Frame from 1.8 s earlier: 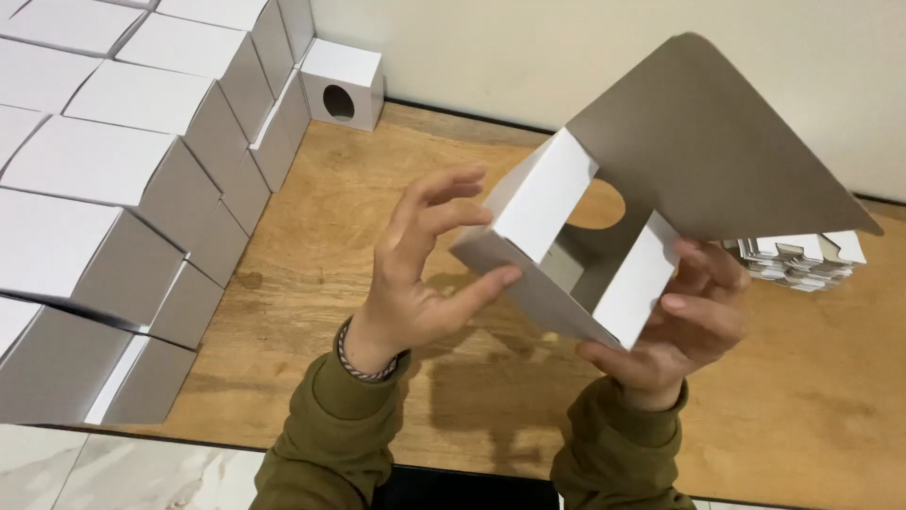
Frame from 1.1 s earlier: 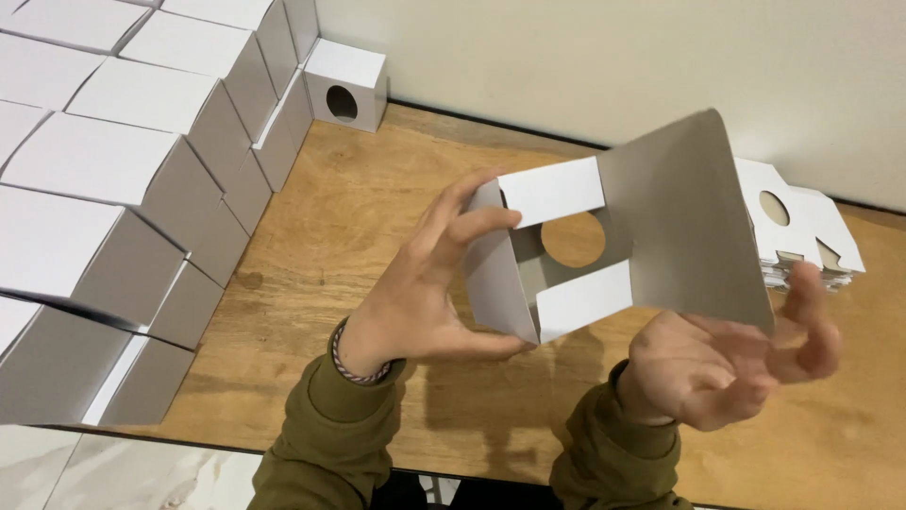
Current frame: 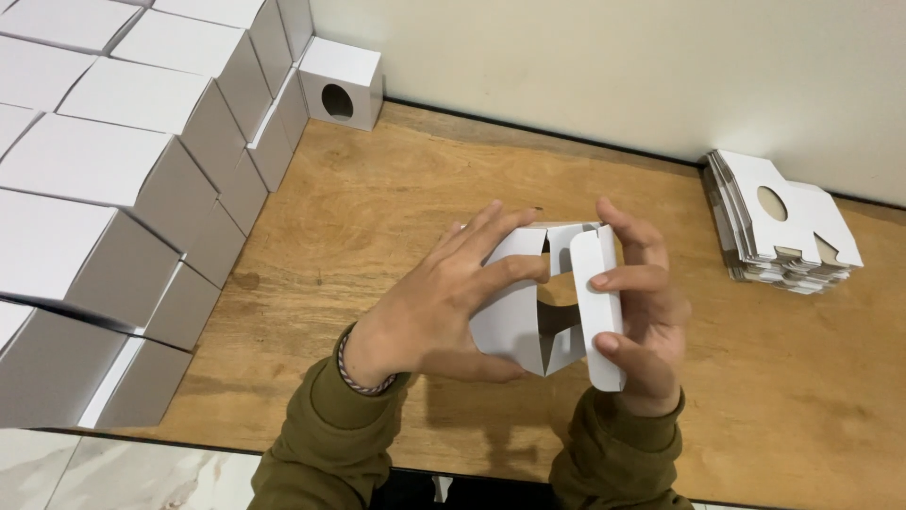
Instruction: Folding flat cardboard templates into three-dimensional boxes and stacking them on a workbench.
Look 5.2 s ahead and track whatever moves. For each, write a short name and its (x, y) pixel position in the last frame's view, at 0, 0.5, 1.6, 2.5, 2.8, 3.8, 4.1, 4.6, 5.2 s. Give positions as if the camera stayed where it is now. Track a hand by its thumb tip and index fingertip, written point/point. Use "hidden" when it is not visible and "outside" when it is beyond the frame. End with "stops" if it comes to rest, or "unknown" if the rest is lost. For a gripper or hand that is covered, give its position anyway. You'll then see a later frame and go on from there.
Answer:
white cardboard box with oval window: (549, 297) (544, 302) (538, 299) (532, 218) (536, 219) (581, 288) (578, 291) (600, 231) (558, 319)
left hand: (526, 376)/(553, 269) (524, 378)/(545, 282) (524, 376)/(536, 280) (550, 305)/(507, 211) (561, 307)/(516, 212) (535, 310)/(549, 266) (543, 314)/(541, 283) (590, 327)/(580, 210) (461, 344)/(531, 198)
right hand: (602, 339)/(598, 296) (570, 333)/(568, 294) (550, 362)/(556, 291) (566, 286)/(580, 260) (582, 293)/(586, 272) (612, 337)/(642, 311) (620, 333)/(635, 319) (615, 278)/(644, 266) (654, 331)/(685, 202)

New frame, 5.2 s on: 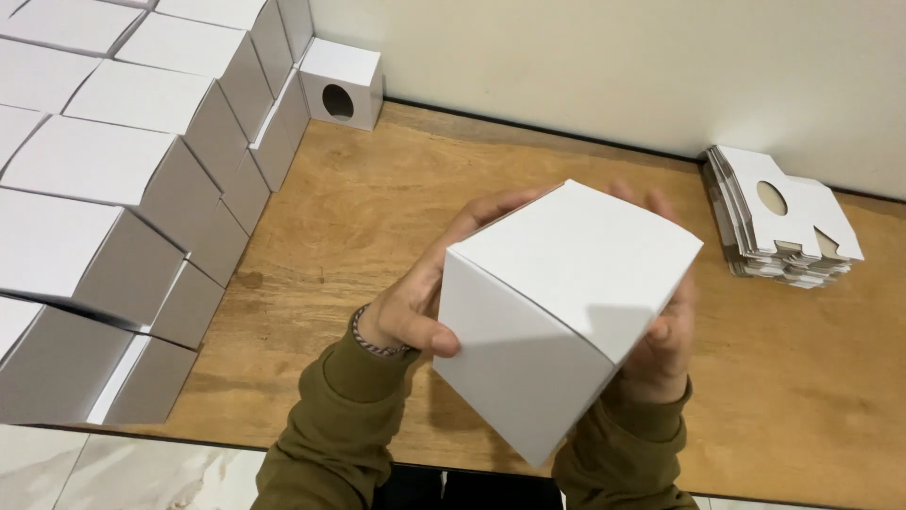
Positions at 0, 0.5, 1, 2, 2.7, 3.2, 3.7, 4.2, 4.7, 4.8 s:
white cardboard box with oval window: (555, 312) (571, 226) (331, 184) (263, 95) (458, 93) stops
white cardboard box template with oval window: (786, 207) (786, 207) (786, 207) (786, 207) (786, 207) (786, 207) outside outside (828, 165) (820, 200)
left hand: (459, 338)/(527, 194) (477, 233)/(485, 210) (352, 205)/(346, 169) (329, 171)/(308, 133) (311, 172)/(289, 147) (407, 175)/(393, 162) (551, 53)/(521, 13) (572, 23)/outside (693, 342)/(674, 227) (674, 383)/(713, 265)
right hand: (651, 323)/(680, 195) (626, 261)/(659, 205) (410, 254)/(430, 197) (368, 192)/(372, 134) (358, 187)/(369, 128) (499, 140)/(493, 94) (567, 43)/(588, 45) outside (726, 192)/(734, 67) (710, 236)/(720, 113)

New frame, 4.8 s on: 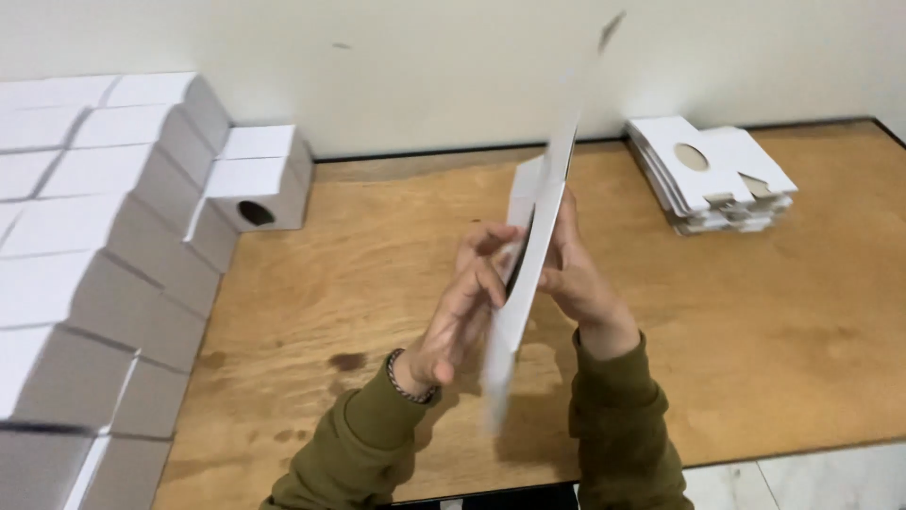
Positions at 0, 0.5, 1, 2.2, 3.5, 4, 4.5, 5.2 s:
white cardboard box template with oval window: (531, 248) (534, 274) (545, 319) (464, 257) (504, 262) (501, 260) (503, 263) (493, 261)
left hand: (439, 393)/(504, 301) (480, 328)/(482, 258) (512, 355)/(487, 270) (470, 284)/(449, 240) (476, 282)/(468, 251) (448, 262)/(460, 245) (467, 267)/(459, 226) (467, 303)/(476, 250)
right hand: (535, 278)/(555, 179) (516, 320)/(637, 203) (559, 373)/(588, 250) (514, 323)/(510, 303) (521, 321)/(570, 262) (511, 317)/(555, 263) (515, 322)/(558, 264) (529, 316)/(514, 295)

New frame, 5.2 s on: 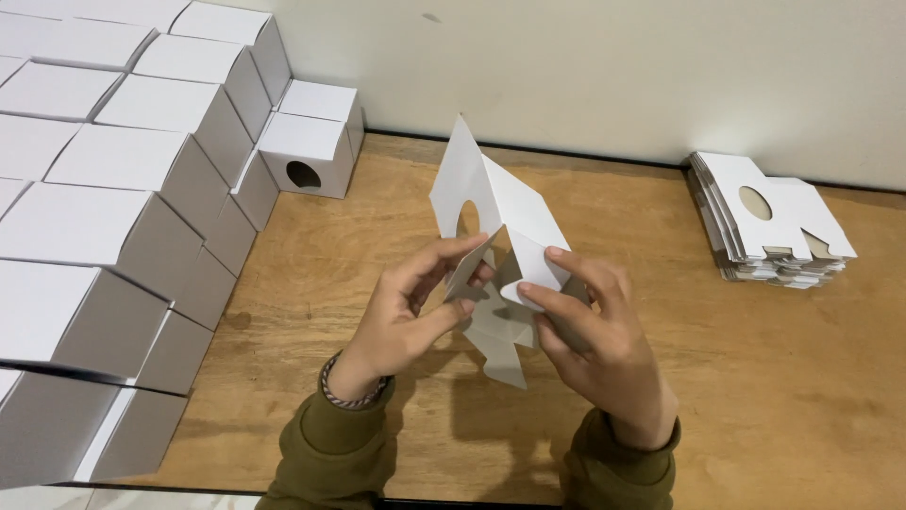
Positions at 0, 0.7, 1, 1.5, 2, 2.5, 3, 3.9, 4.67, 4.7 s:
white cardboard box template with oval window: (498, 244) (494, 252) (487, 266) (496, 274) (480, 297) (517, 270) (527, 280) (506, 263) (508, 255) (512, 254)
left hand: (474, 301)/(484, 240) (481, 318)/(475, 253) (487, 322)/(478, 223) (481, 321)/(482, 239) (445, 296)/(501, 282) (415, 257)/(444, 200) (439, 276)/(443, 244) (473, 258)/(443, 224) (440, 271)/(443, 231) (440, 273)/(446, 230)
right hand: (542, 311)/(528, 291) (534, 311)/(551, 281) (505, 324)/(560, 275) (584, 293)/(603, 263) (558, 325)/(535, 336) (530, 329)/(586, 262) (513, 358)/(608, 255) (492, 347)/(555, 269) (507, 348)/(564, 267) (509, 348)/(569, 266)

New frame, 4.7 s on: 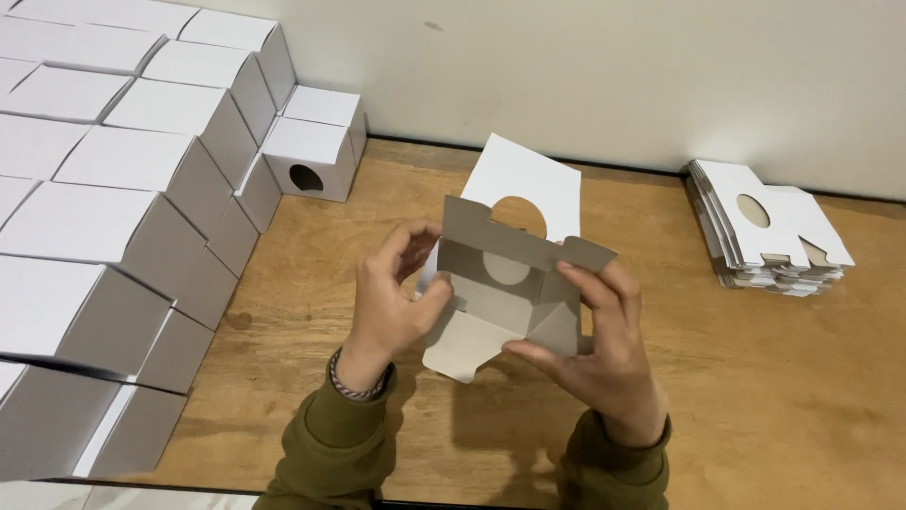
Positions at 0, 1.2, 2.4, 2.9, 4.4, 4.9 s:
white cardboard box template with oval window: (511, 256) (556, 234) (492, 263) (497, 253) (474, 245) (485, 247)
left hand: (440, 274)/(446, 232) (459, 273)/(427, 204) (424, 250)/(440, 235) (432, 253)/(450, 248) (491, 292)/(478, 217) (475, 273)/(466, 224)
right hand: (508, 349)/(567, 268) (526, 351)/(641, 281) (539, 337)/(638, 307) (580, 304)/(552, 290) (517, 307)/(516, 304) (534, 303)/(523, 260)

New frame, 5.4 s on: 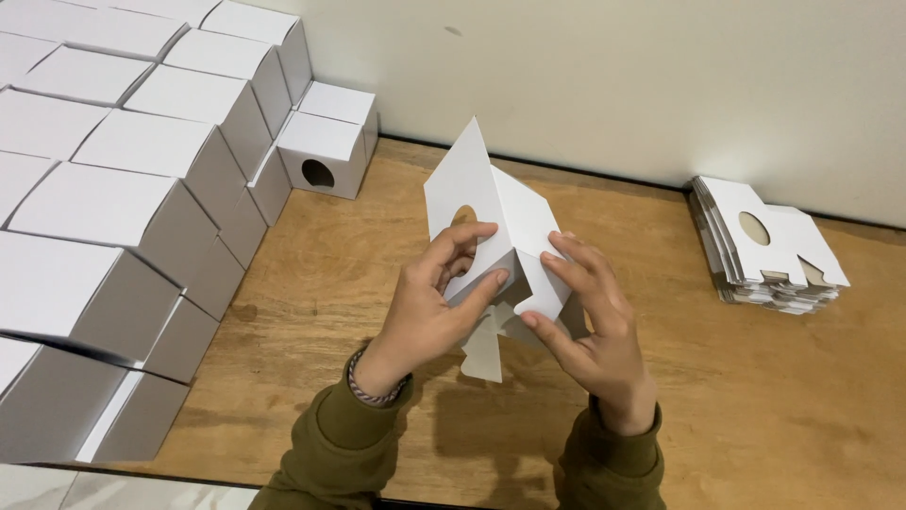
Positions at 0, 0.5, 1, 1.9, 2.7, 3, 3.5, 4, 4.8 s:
white cardboard box template with oval window: (500, 244) (506, 247) (503, 245) (502, 243) (517, 252) (518, 254) (507, 247) (507, 248) (519, 250)
left hand: (498, 277)/(495, 227) (507, 288)/(504, 233) (509, 301)/(508, 240) (497, 272)/(491, 224) (507, 287)/(496, 230) (508, 288)/(498, 231) (497, 303)/(493, 228) (488, 309)/(498, 232) (497, 299)/(497, 218)
right hand: (526, 311)/(544, 257) (529, 305)/(551, 260) (523, 306)/(555, 264) (524, 299)/(562, 253) (532, 285)/(574, 246) (532, 290)/(575, 249) (538, 306)/(564, 251) (556, 296)/(570, 255) (565, 286)/(595, 263)

